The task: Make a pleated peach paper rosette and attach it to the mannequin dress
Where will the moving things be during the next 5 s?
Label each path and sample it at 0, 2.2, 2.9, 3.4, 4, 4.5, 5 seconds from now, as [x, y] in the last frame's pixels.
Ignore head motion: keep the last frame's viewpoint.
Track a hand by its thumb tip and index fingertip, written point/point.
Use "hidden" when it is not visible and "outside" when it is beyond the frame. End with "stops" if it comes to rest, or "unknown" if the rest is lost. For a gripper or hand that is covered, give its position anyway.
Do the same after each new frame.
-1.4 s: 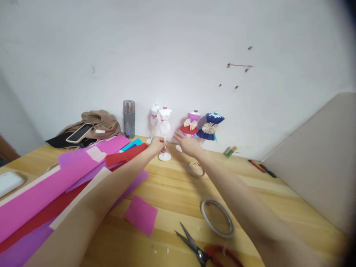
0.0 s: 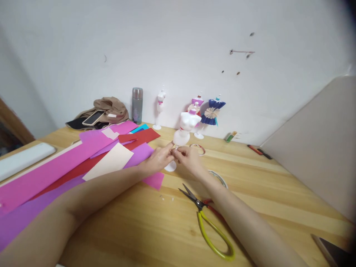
white miniature mannequin on a stand: [182, 136] [187, 134] [181, 142] [176, 141] [178, 142] [174, 149] [169, 152]
left hand: [174, 155]/[178, 148] [177, 157]/[174, 160] [158, 101]/[165, 121] [154, 100]/[162, 123] [174, 128]/[173, 136] [179, 140]/[179, 138] [171, 139]/[164, 143]
right hand: [173, 150]/[174, 160] [175, 149]/[174, 154] [169, 156]/[174, 162] [165, 160]/[170, 162] [165, 162]/[166, 163] [161, 169]/[161, 174] [157, 176]/[160, 179]

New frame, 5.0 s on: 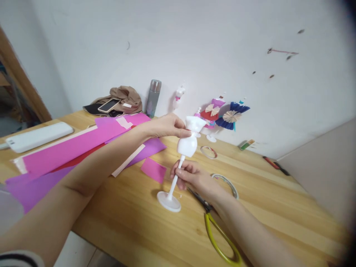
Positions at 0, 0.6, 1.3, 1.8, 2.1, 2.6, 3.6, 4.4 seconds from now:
white miniature mannequin on a stand: [187, 148] [173, 163] [175, 159] [176, 160] [174, 160] [178, 172] [174, 167] [174, 168]
peach paper sheet: [129, 159] [129, 159] [129, 159] [129, 159] [129, 159] [129, 159] hidden [125, 149]
left hand: [191, 135]/[182, 138] [153, 159]/[158, 155] [156, 153]/[157, 150] [153, 155]/[154, 152] [152, 154]/[150, 149] [158, 154]/[150, 148] unknown
right hand: [172, 170]/[173, 173] [172, 176]/[176, 182] [171, 170]/[169, 171] [169, 170]/[174, 179] [168, 169]/[175, 181] [180, 195]/[189, 200] [171, 184]/[178, 193] [170, 185]/[178, 194]

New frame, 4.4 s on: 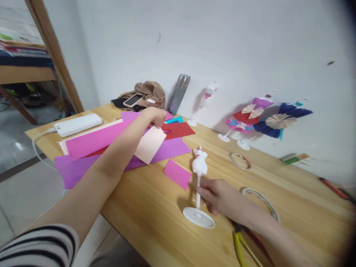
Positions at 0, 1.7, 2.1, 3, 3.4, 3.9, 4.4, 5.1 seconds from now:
white miniature mannequin on a stand: [199, 171] [233, 148] [234, 147] [229, 144] [227, 144] [224, 142] [246, 128] [246, 128]
peach paper sheet: [150, 145] [189, 123] [169, 106] [176, 143] [173, 142] [177, 141] [218, 166] [293, 168]
left hand: [156, 128]/[159, 128] [195, 93]/[194, 99] [167, 77]/[169, 82] [191, 126]/[186, 132] [186, 124]/[180, 129] [199, 117]/[194, 121] [279, 151]/[238, 149] [263, 170]/[241, 165]
right hand: [193, 189]/[202, 201] [210, 161]/[210, 166] [211, 160]/[212, 165] [204, 164]/[207, 164] [204, 166]/[207, 162] [209, 161]/[211, 158] [225, 175]/[217, 169] [286, 160]/[280, 161]

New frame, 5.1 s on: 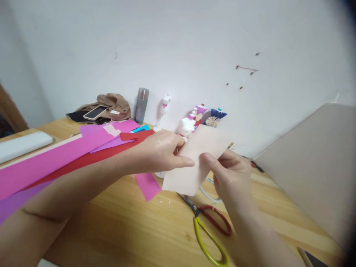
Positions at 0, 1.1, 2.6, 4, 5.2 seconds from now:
white miniature mannequin on a stand: [184, 132] [184, 132] hidden hidden [179, 140]
peach paper sheet: [196, 158] [176, 119] [178, 130] [183, 141] [191, 199]
left hand: [192, 162]/[180, 162] [158, 118]/[144, 123] [164, 130]/[149, 134] [173, 142]/[165, 144] [172, 159]/[169, 161]
right hand: [202, 152]/[201, 153] [169, 194]/[160, 200] [161, 197]/[165, 204] unknown

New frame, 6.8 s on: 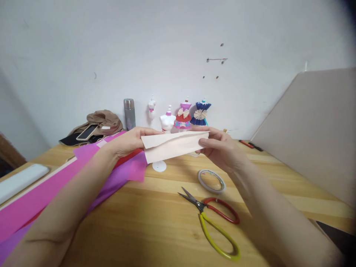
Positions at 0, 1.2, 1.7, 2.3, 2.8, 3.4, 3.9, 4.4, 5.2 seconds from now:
peach paper sheet: [175, 145] [175, 151] [173, 152] [169, 153] [168, 166] [163, 165] [169, 156] [171, 149] [170, 151]
left hand: [163, 144]/[167, 137] [160, 148]/[158, 148] [159, 150]/[155, 150] [152, 149]/[153, 148] [154, 182]/[156, 172] [149, 159]/[144, 160] [150, 151]/[148, 152] [154, 141]/[150, 143] [160, 136]/[157, 145]
right hand: [197, 141]/[193, 131] [189, 143]/[192, 142] [188, 143]/[191, 146] [186, 146]/[186, 150] [174, 156]/[174, 163] [176, 153]/[179, 160] [187, 147]/[187, 149] [189, 142]/[189, 149] [192, 140]/[194, 145]

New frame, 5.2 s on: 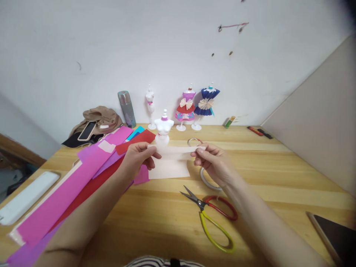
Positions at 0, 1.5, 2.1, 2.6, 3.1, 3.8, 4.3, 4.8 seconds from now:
left hand: [159, 147]/[157, 155] [158, 150]/[155, 146] [157, 148]/[155, 146] [158, 148]/[153, 147] [158, 150]/[155, 148] [158, 153]/[156, 150] [158, 153]/[155, 152] [155, 157]/[150, 156]
right hand: [195, 149]/[197, 151] [194, 149]/[199, 146] [194, 148]/[195, 148] [194, 150]/[197, 149] [193, 150]/[197, 146] [191, 151]/[190, 150] [190, 152]/[192, 154] [185, 156]/[189, 157]

